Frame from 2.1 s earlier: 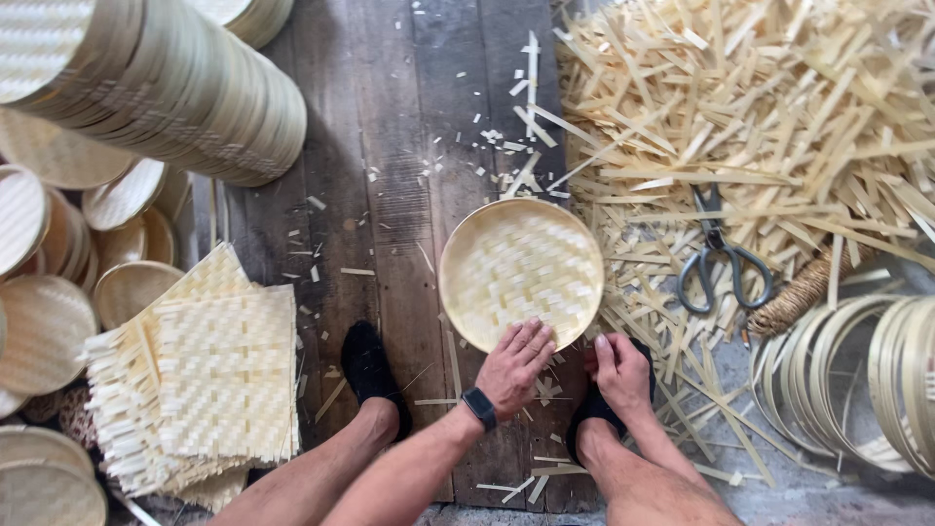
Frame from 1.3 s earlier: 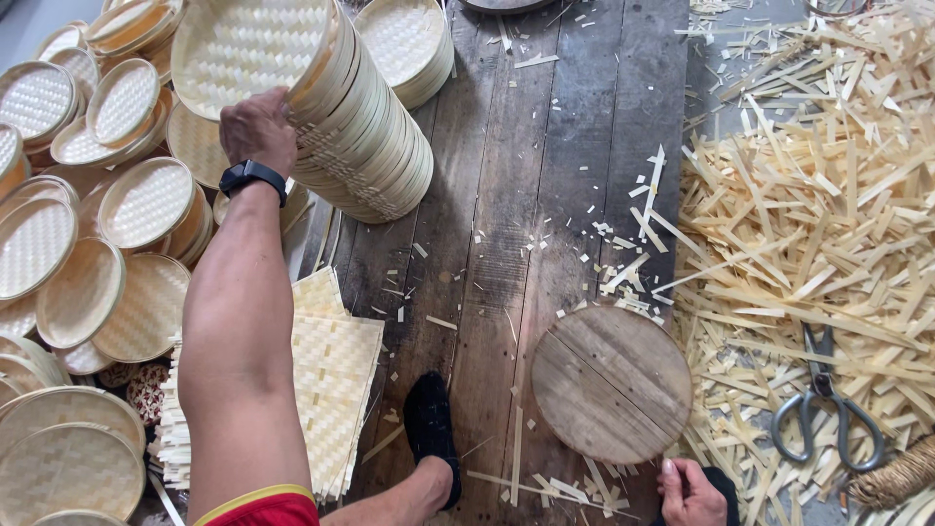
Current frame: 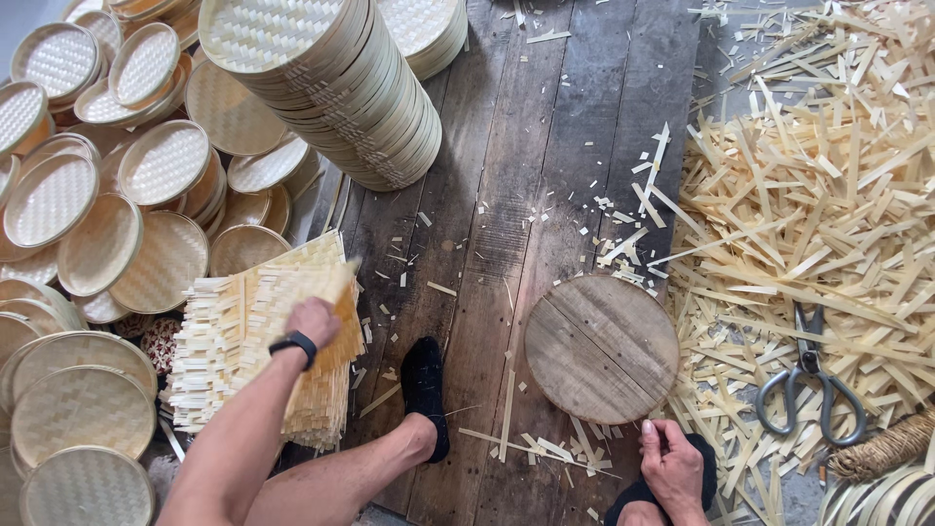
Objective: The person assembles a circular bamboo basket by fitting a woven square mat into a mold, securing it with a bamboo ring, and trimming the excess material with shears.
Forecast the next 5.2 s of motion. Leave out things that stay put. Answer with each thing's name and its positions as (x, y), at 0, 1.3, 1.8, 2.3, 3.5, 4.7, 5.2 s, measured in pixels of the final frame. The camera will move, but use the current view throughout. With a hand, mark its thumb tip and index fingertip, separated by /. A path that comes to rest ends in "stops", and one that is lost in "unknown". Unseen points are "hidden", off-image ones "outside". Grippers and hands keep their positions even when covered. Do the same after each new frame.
woven bamboo mat: (304, 314) (621, 360) (616, 357) (626, 351) stops
thin bamboo ring: hidden hidden hidden hidden outside (649, 415) (638, 392)
left hand: (330, 317)/(332, 316) (612, 475)/(640, 434) (533, 346)/(524, 337) (588, 430)/(582, 426) (786, 402)/(806, 395) (543, 297)/(564, 319) (546, 278)/(537, 305)
right hand: (645, 424)/(648, 426) (678, 395)/(683, 392) (682, 388)/(689, 385) (689, 387)/(697, 384) (861, 494)/(859, 477) (832, 380)/(764, 382) (783, 376)/(758, 422)

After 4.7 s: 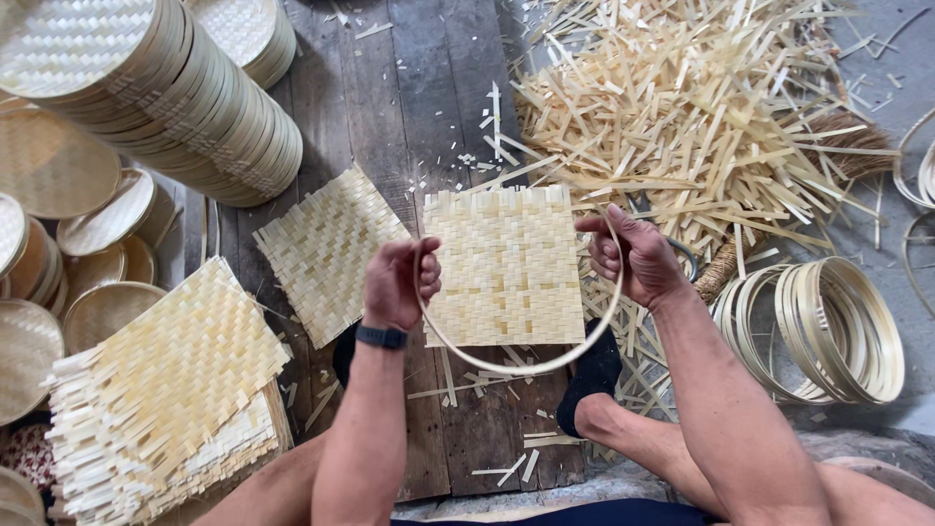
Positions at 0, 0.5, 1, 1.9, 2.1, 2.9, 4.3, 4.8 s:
woven bamboo mat: (503, 267) (503, 267) (503, 267) (493, 265) (494, 266) (490, 264) (499, 248) (489, 242)
thin bamboo ring: (520, 289) (508, 280) (495, 262) (494, 272) (493, 274) (491, 275) (498, 259) (492, 257)
left hand: (407, 236)/(431, 247) (405, 222)/(406, 247) (424, 256)/(417, 248) (432, 281)/(421, 272) (433, 281)/(422, 273) (429, 281)/(421, 280) (487, 201)/(489, 194) (489, 194)/(492, 198)
right hand: (613, 204)/(580, 227) (591, 220)/(590, 260) (560, 252)/(567, 248) (555, 262)/(561, 259) (555, 265)/(562, 261) (553, 267)/(561, 263) (457, 328)/(465, 281) (488, 231)/(482, 234)

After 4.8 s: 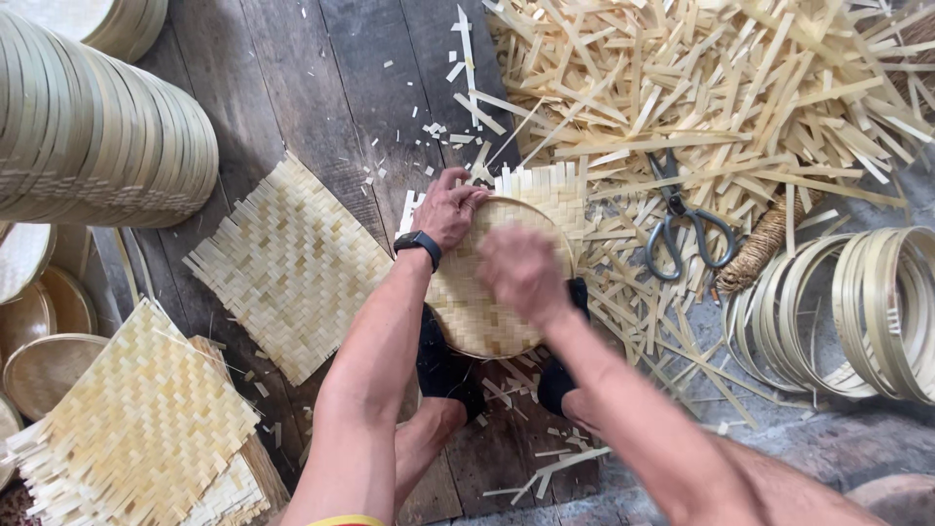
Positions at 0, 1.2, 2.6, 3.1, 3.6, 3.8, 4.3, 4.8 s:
woven bamboo mat: (489, 270) (483, 290) (503, 313) (497, 311) (499, 311) (500, 311) (504, 318) (497, 321)
thin bamboo ring: (494, 278) (482, 292) (501, 316) (496, 313) (497, 314) (499, 313) stops
dark metal shears: (678, 213) (678, 213) (666, 269) (584, 341) (604, 291) (579, 280) (580, 277) (595, 284)
left hand: (486, 196)/(489, 196) (462, 251)/(432, 244) (538, 356)/(520, 279) (545, 329)/(492, 271) (538, 333)/(472, 267) (535, 334)/(470, 267) (529, 355)/(493, 269) (529, 361)/(496, 277)
right hand: (487, 257)/(479, 260) (565, 201)/(562, 215) (664, 308)/(662, 291) (555, 326)/(561, 336) (600, 312)/(635, 291) (581, 298)/(619, 281) (591, 282)/(617, 278) (591, 287)/(628, 279)

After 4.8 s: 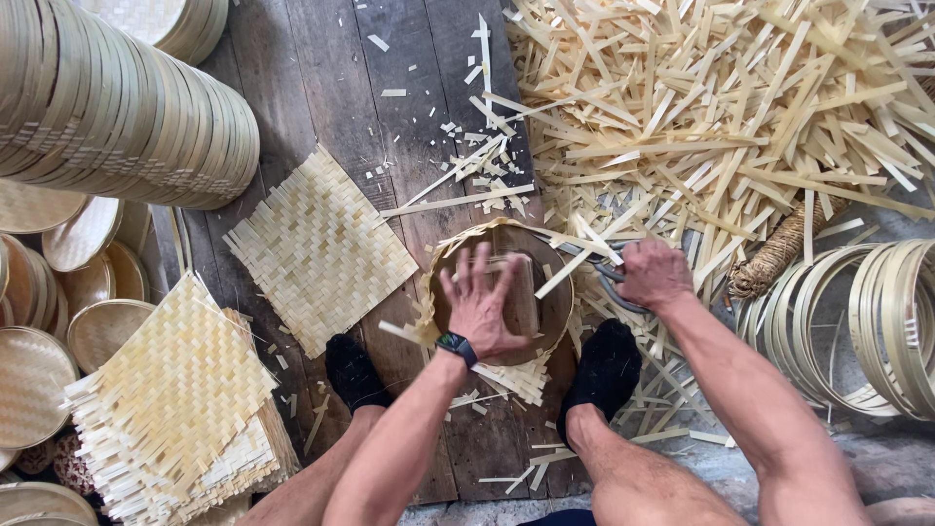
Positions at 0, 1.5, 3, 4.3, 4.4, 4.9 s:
dark metal shears: (606, 270) (590, 255) (581, 260) (591, 262) (581, 259) (575, 258)
left hand: (530, 339)/(498, 251) (544, 302)/(473, 255) (513, 361)/(534, 289) (517, 354)/(529, 284) (515, 360)/(537, 291) (524, 352)/(515, 264)
right hand: (600, 272)/(640, 267) (602, 264)/(630, 252) (596, 263)/(620, 256) (611, 260)/(628, 258) (606, 259)/(616, 254) (596, 271)/(614, 248)

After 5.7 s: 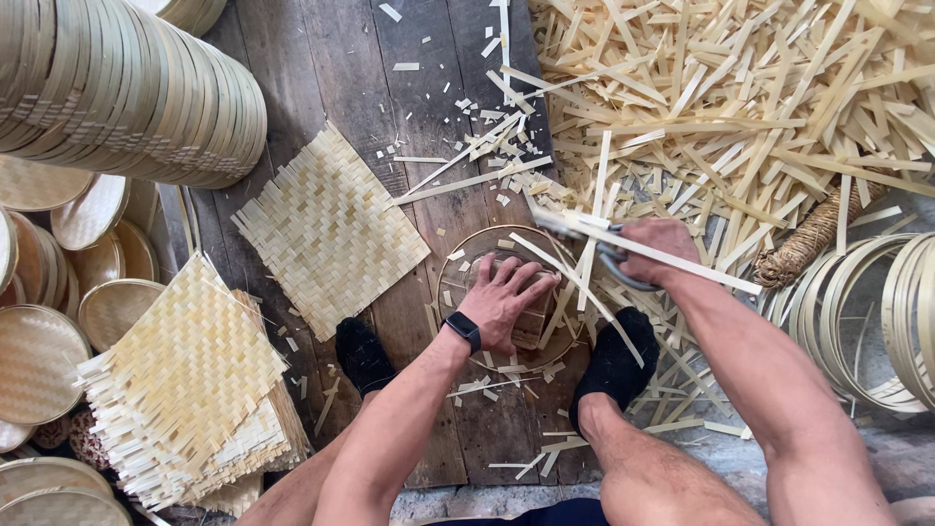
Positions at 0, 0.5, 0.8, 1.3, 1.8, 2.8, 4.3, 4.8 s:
round wooden mold: (511, 297) (532, 284) (531, 284) (531, 284) (521, 297) (527, 269) (539, 263) (525, 259)
thin bamboo ring: (511, 297) (532, 284) (531, 284) (531, 284) (521, 297) (527, 269) (539, 263) (525, 259)
dark metal shears: (599, 241) (701, 232) (705, 224) (705, 224) (705, 224) (705, 224) (711, 238) (659, 277)
left hand: (507, 357)/(555, 275) (502, 235)/(475, 217) (520, 209)/(511, 208) (519, 208)/(508, 210) (452, 275)/(451, 272) (497, 327)/(498, 320) (557, 317)/(563, 233) (574, 280)/(532, 208)
right hand: (620, 252)/(635, 248) (686, 271)/(714, 264) (589, 264)/(594, 261) (589, 262)/(597, 257) (587, 295)/(588, 291) (594, 292)/(584, 302) (694, 291)/(726, 271) (653, 299)/(689, 287)

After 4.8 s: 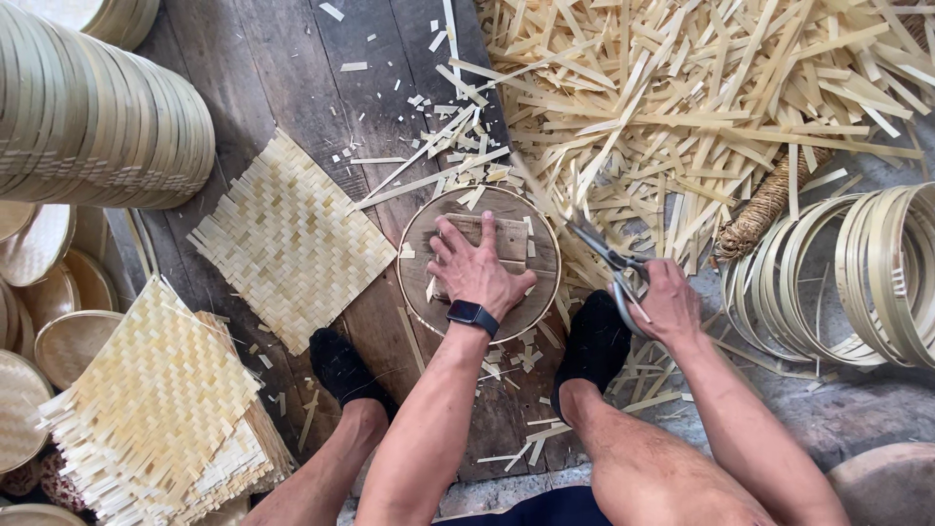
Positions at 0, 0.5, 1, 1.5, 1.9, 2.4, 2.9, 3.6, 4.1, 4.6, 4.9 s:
round wooden mold: (479, 264) (479, 264) (479, 262) (472, 271) (452, 258) (493, 238) (540, 262) (507, 298) (501, 278) (496, 258) (496, 258)
woven bamboo mat: hidden hidden hidden hidden hidden (466, 239) (370, 247) (471, 245) (485, 248) outside outside
thin bamboo ring: (479, 264) (479, 264) (479, 262) (475, 272) (447, 265) (474, 241) (370, 247) (471, 245) (485, 248) outside outside
dark metal shears: (617, 266) (589, 257) (621, 236) (628, 226) stops
left hand: (532, 279)/(483, 211) (535, 280)/(486, 212) (533, 280)/(484, 211) (422, 297)/(397, 304) (388, 300)/(385, 283) (448, 275)/(430, 238) (282, 267)/(311, 267) (426, 316)/(425, 305) (449, 334)/(475, 311) outside/(24, 127) outside
right hand: (612, 287)/(645, 272) (600, 269)/(626, 267) (618, 262)/(642, 261) (495, 329)/(501, 223) (450, 306)/(493, 203) (478, 297)/(532, 207) (579, 272)/(544, 256) (566, 295)/(562, 281) (566, 299)/(566, 288) (567, 298)/(568, 285) (569, 295)/(573, 282)

